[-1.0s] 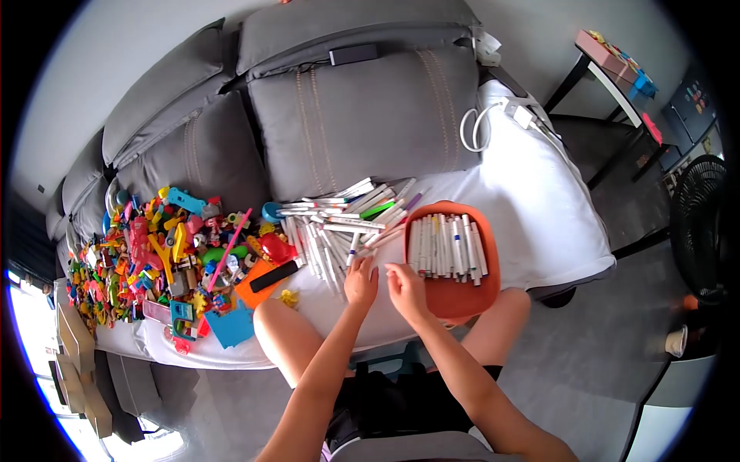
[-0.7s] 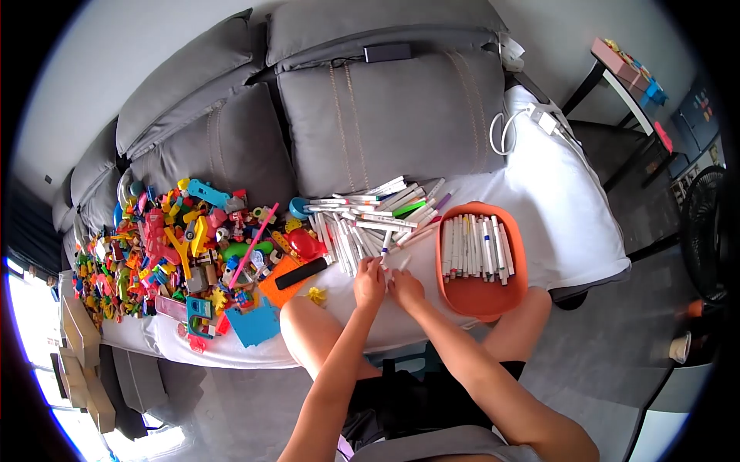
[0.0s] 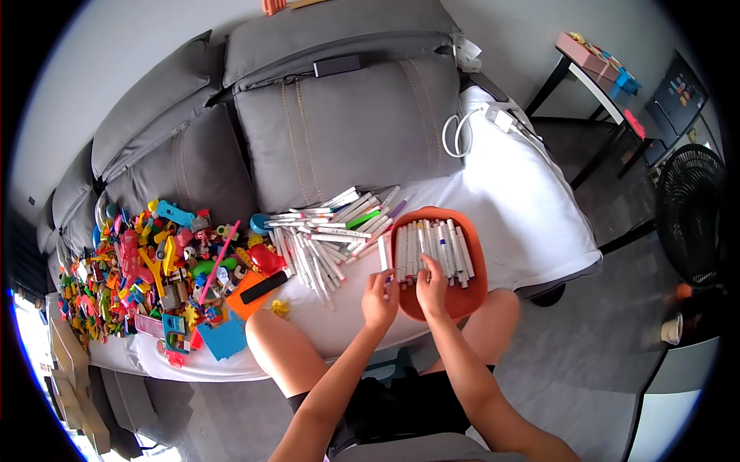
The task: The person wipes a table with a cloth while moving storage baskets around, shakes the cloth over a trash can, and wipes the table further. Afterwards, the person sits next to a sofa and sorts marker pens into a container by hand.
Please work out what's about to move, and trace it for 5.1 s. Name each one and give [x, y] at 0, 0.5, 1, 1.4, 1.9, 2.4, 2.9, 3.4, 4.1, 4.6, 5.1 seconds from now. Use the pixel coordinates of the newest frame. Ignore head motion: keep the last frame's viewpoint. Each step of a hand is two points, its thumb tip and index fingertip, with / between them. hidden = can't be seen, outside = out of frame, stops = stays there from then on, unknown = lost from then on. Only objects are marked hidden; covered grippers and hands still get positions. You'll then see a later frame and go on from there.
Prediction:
white marker with pink tip: hidden hidden [342, 276] [394, 286] [427, 289] [427, 289] [427, 289] hidden hidden hidden hidden
white marker: hidden hidden [324, 276] [347, 250] [434, 283] [434, 283] [434, 283] hidden hidden hidden hidden
white marker: hidden hidden hidden hidden hidden hidden [340, 281] [431, 294] hidden hidden hidden
white marker: hidden hidden hidden hidden hidden hidden [309, 280] [441, 275] hidden hidden hidden
white marker: hidden hidden hidden hidden hidden hidden hidden hidden [324, 264] [353, 275] [426, 292]
white marker: hidden hidden hidden hidden hidden hidden hidden hidden [291, 259] [297, 275] [432, 280]
left hand: [393, 282]/[393, 272] [360, 281]/[360, 271] [334, 295]/[325, 289] [348, 275]/[343, 273] [401, 281]/[400, 277] [314, 284]/[306, 278] [318, 294]/[318, 298] [413, 280]/[412, 273] [310, 276]/[299, 268] [314, 294]/[316, 293] [407, 279]/[414, 269]
right hand: [424, 270]/[423, 257] [386, 277]/[382, 265] [339, 288]/[346, 285] [418, 297]/[422, 288] [427, 312]/[427, 307] [347, 291]/[345, 281] [348, 304]/[349, 299] [449, 302]/[448, 293] [325, 284]/[326, 267] [360, 295]/[362, 290] [450, 299]/[446, 287]

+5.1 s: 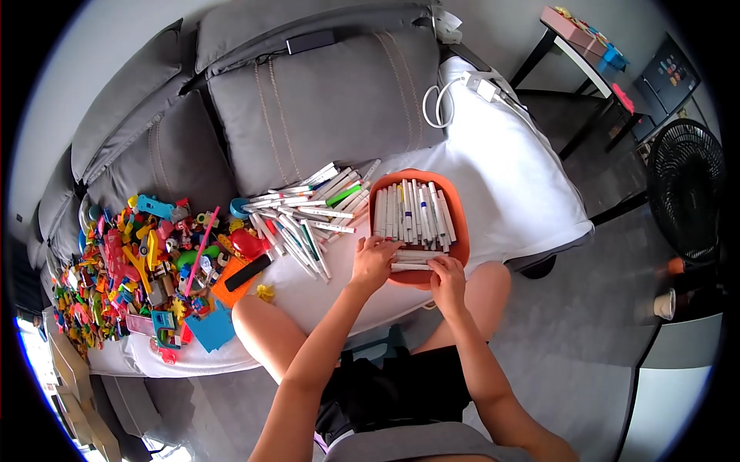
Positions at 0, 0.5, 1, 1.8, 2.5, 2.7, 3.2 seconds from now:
white marker: hidden [313, 239] [335, 255] [400, 262] hidden hidden hidden
white marker: hidden hidden [293, 262] [411, 252] hidden hidden hidden
dark green marker: [310, 241] [310, 241] [310, 241] [310, 241] [324, 281] [322, 278] [407, 264]
white marker: hidden hidden hidden hidden [291, 261] [288, 256] [413, 252]
left hand: [391, 254]/[398, 244] [307, 271]/[303, 259] [309, 280]/[303, 275] [360, 256]/[360, 249] [308, 273]/[303, 271] [304, 275]/[299, 270] [390, 253]/[394, 244]
right hand: [437, 273]/[432, 261] [327, 277]/[316, 265] [347, 281]/[339, 273] [402, 275]/[397, 263] [344, 293]/[348, 287] [344, 293]/[346, 284] [431, 273]/[427, 264]

